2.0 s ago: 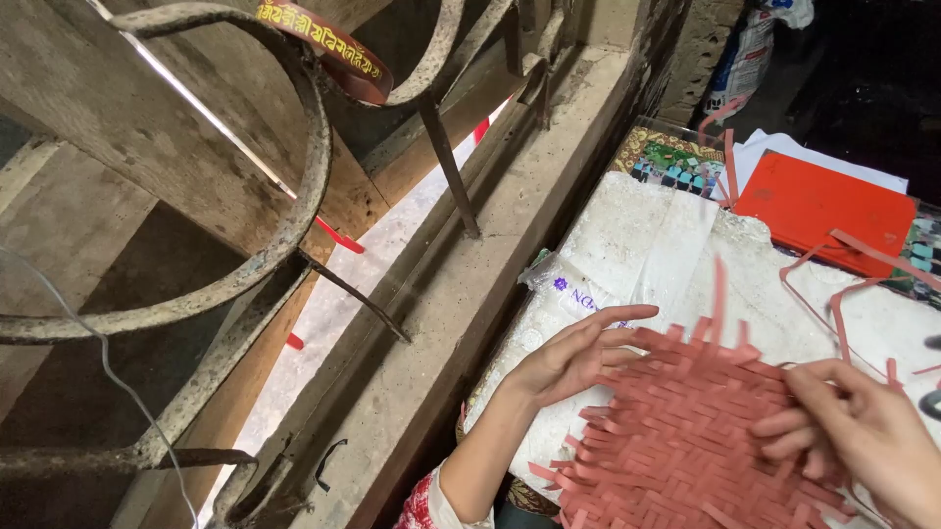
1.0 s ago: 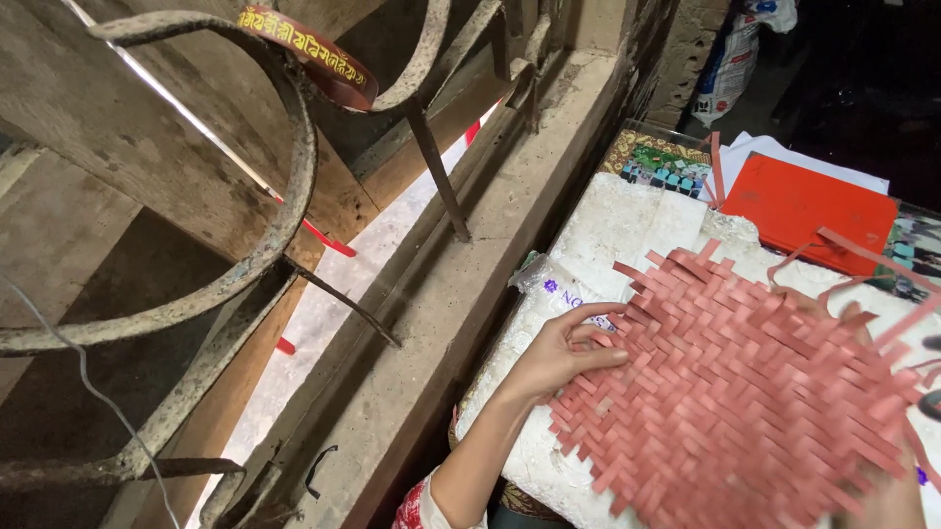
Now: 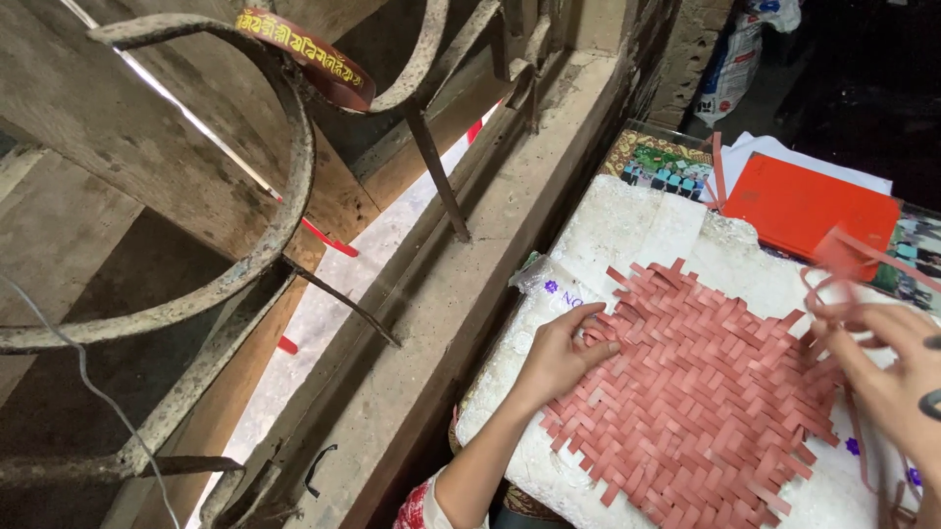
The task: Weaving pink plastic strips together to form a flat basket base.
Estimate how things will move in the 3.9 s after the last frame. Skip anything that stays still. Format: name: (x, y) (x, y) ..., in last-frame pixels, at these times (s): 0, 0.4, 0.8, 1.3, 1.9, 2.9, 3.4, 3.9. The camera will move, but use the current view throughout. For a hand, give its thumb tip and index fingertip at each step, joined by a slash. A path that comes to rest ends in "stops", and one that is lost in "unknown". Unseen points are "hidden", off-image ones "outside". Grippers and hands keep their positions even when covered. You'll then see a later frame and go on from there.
pink plastic strip: (841, 287) (875, 380) (822, 387) (794, 411) (785, 406) (890, 377) (902, 334) (899, 306)
left hand: (619, 346)/(604, 305) (620, 346)/(604, 307) (624, 345)/(619, 312) (635, 355)/(635, 332) (671, 442)/(685, 421) (677, 470)/(685, 439) stops
right hand: (824, 323)/(817, 307) (837, 398)/(834, 373) (820, 424)/(804, 374) (760, 460)/(759, 453) (726, 476)/(751, 440) (840, 398)/(862, 386) (825, 373)/(846, 369) (834, 338)/(852, 345)

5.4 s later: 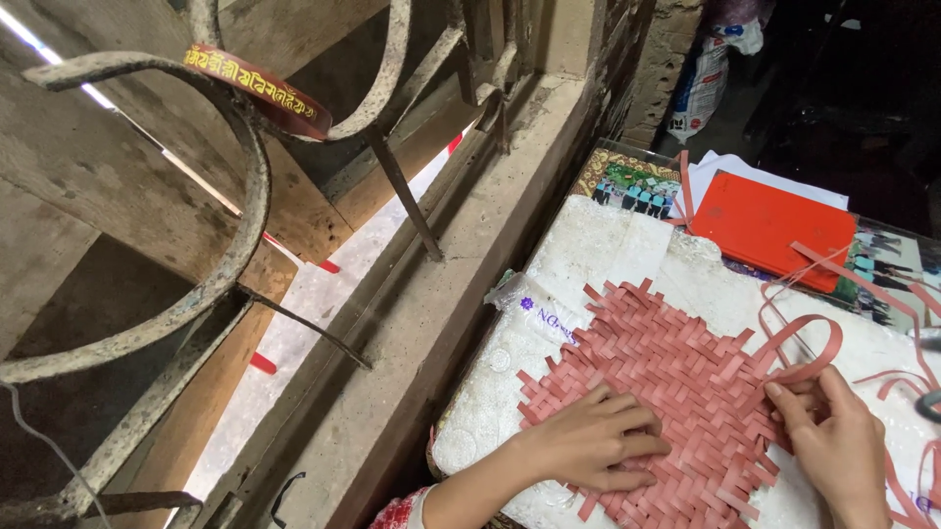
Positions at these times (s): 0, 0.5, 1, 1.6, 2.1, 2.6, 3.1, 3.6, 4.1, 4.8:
pink plastic strip: (835, 341) (845, 348) (833, 348) (833, 349) (827, 343) (808, 330) (825, 346) (792, 330) (797, 339) (806, 347)
left hand: (650, 484)/(660, 449) (652, 493)/(660, 449) (653, 492)/(665, 447) (654, 491)/(665, 446) (654, 492)/(664, 448) (656, 484)/(684, 454) stops
right hand: (770, 388)/(777, 388) (767, 392)/(778, 388) (759, 393)/(767, 393) (769, 397)/(768, 403) (766, 397)/(768, 412) (764, 390)/(770, 413) (753, 398)/(760, 404) (746, 383)/(763, 390) (737, 398)/(751, 404) (752, 393)/(760, 408)

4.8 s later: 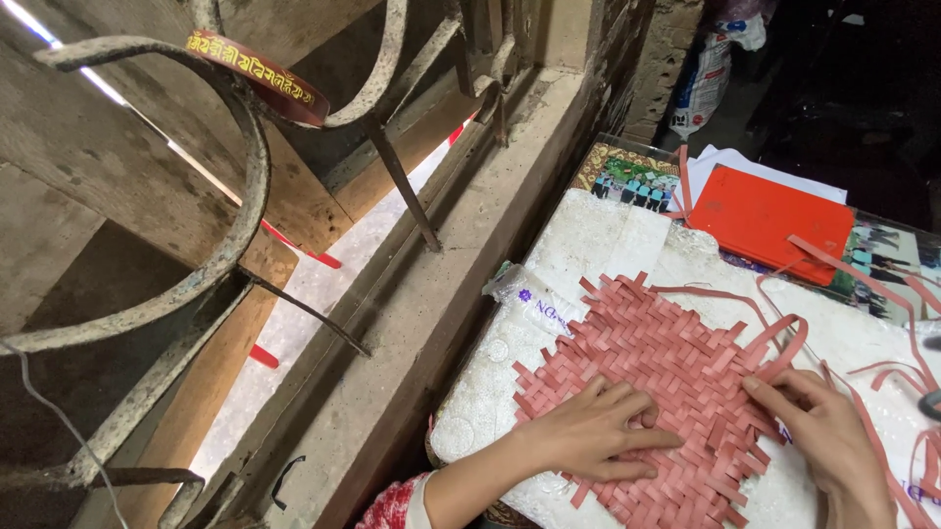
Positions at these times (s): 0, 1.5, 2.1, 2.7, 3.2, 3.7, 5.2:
pink plastic strip: (798, 336) (763, 360) (751, 372) (747, 373) (748, 377) (743, 378) (727, 414)
left hand: (650, 472)/(676, 439) (700, 503)/(716, 498) (675, 513)/(691, 523) (678, 516)/(700, 520) (675, 517)/(683, 520) (680, 528)/(685, 520) (671, 500)/(692, 507)
right hand: (745, 382)/(752, 397) (740, 418)/(795, 331) (737, 418)/(762, 344) (736, 413)/(749, 354) (734, 413)/(753, 358) (732, 413)/(759, 350) (735, 416)/(741, 367)

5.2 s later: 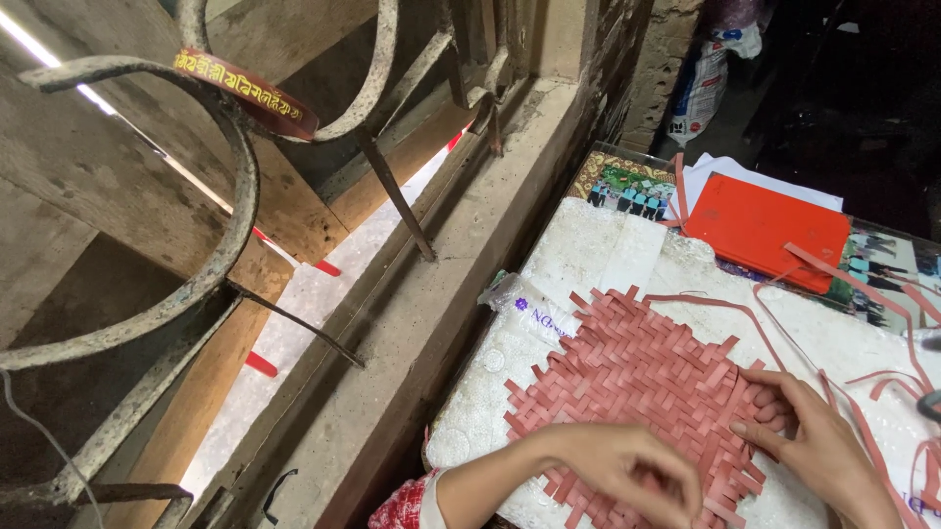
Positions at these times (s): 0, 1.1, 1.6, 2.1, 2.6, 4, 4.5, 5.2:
pink plastic strip: (726, 426) (717, 442) (710, 455) (714, 441) (728, 449) (729, 445) (722, 442) (720, 440)
left hand: (671, 515)/(692, 522) (690, 511)/(718, 523) outside (706, 493)/(722, 478) (705, 480)/(718, 485) (708, 486)/(716, 486) (705, 480)/(710, 486) (709, 478)/(708, 486)

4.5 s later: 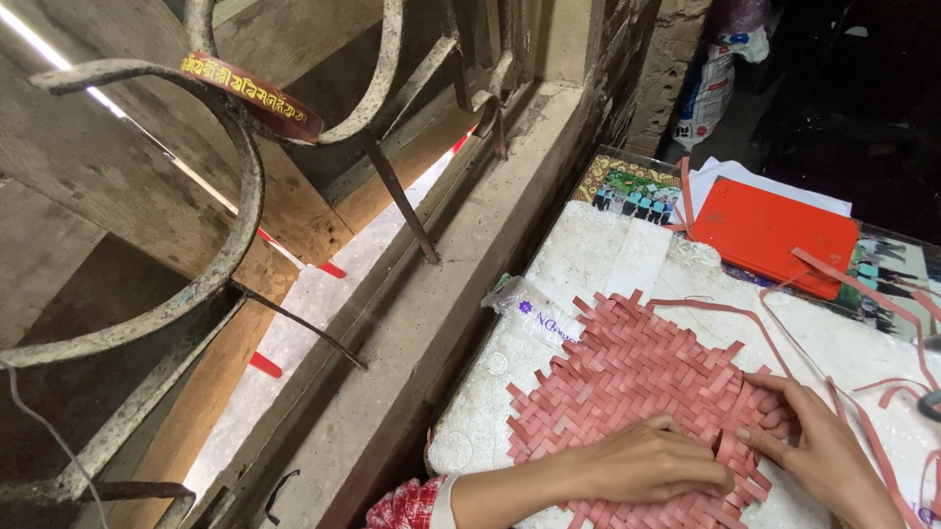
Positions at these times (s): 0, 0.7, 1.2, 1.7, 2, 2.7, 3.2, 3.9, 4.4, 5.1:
left hand: (709, 487)/(714, 492) (714, 485)/(712, 492) (714, 479)/(721, 477) (709, 466)/(721, 459) (715, 504)/(730, 499) (705, 502)/(710, 497) (700, 499)/(706, 502) (695, 494)/(709, 492) (696, 458)/(731, 449) (714, 464)/(716, 456)

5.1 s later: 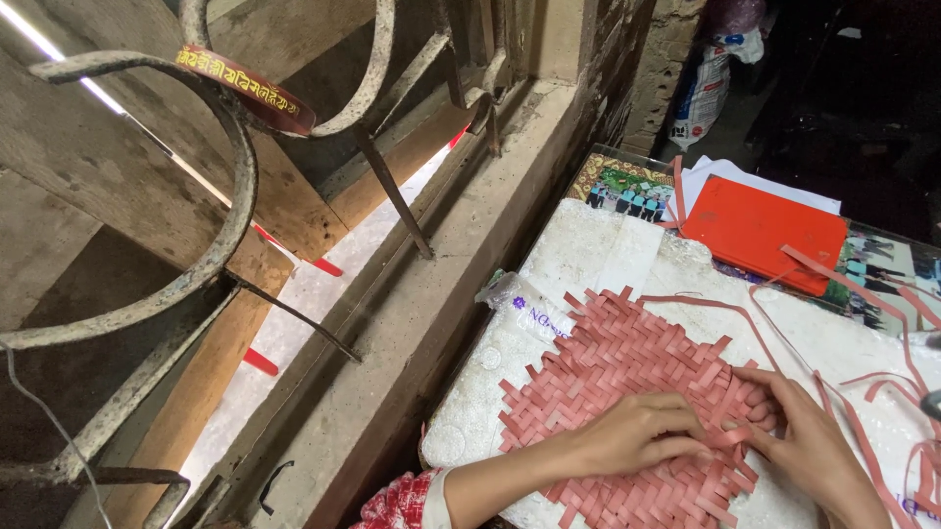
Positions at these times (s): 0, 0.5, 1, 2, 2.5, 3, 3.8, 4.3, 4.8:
pink plastic strip: (726, 438) (720, 442) (715, 450) (724, 435) (731, 450) (736, 453) (721, 451) stops
left hand: (702, 454)/(705, 447) (693, 453)/(692, 444) (693, 451)/(675, 440) (702, 456)/(698, 452) (707, 484)/(709, 480) (712, 486)/(719, 479) (702, 486)/(694, 461) (698, 504)/(681, 477) (702, 490)/(678, 473)

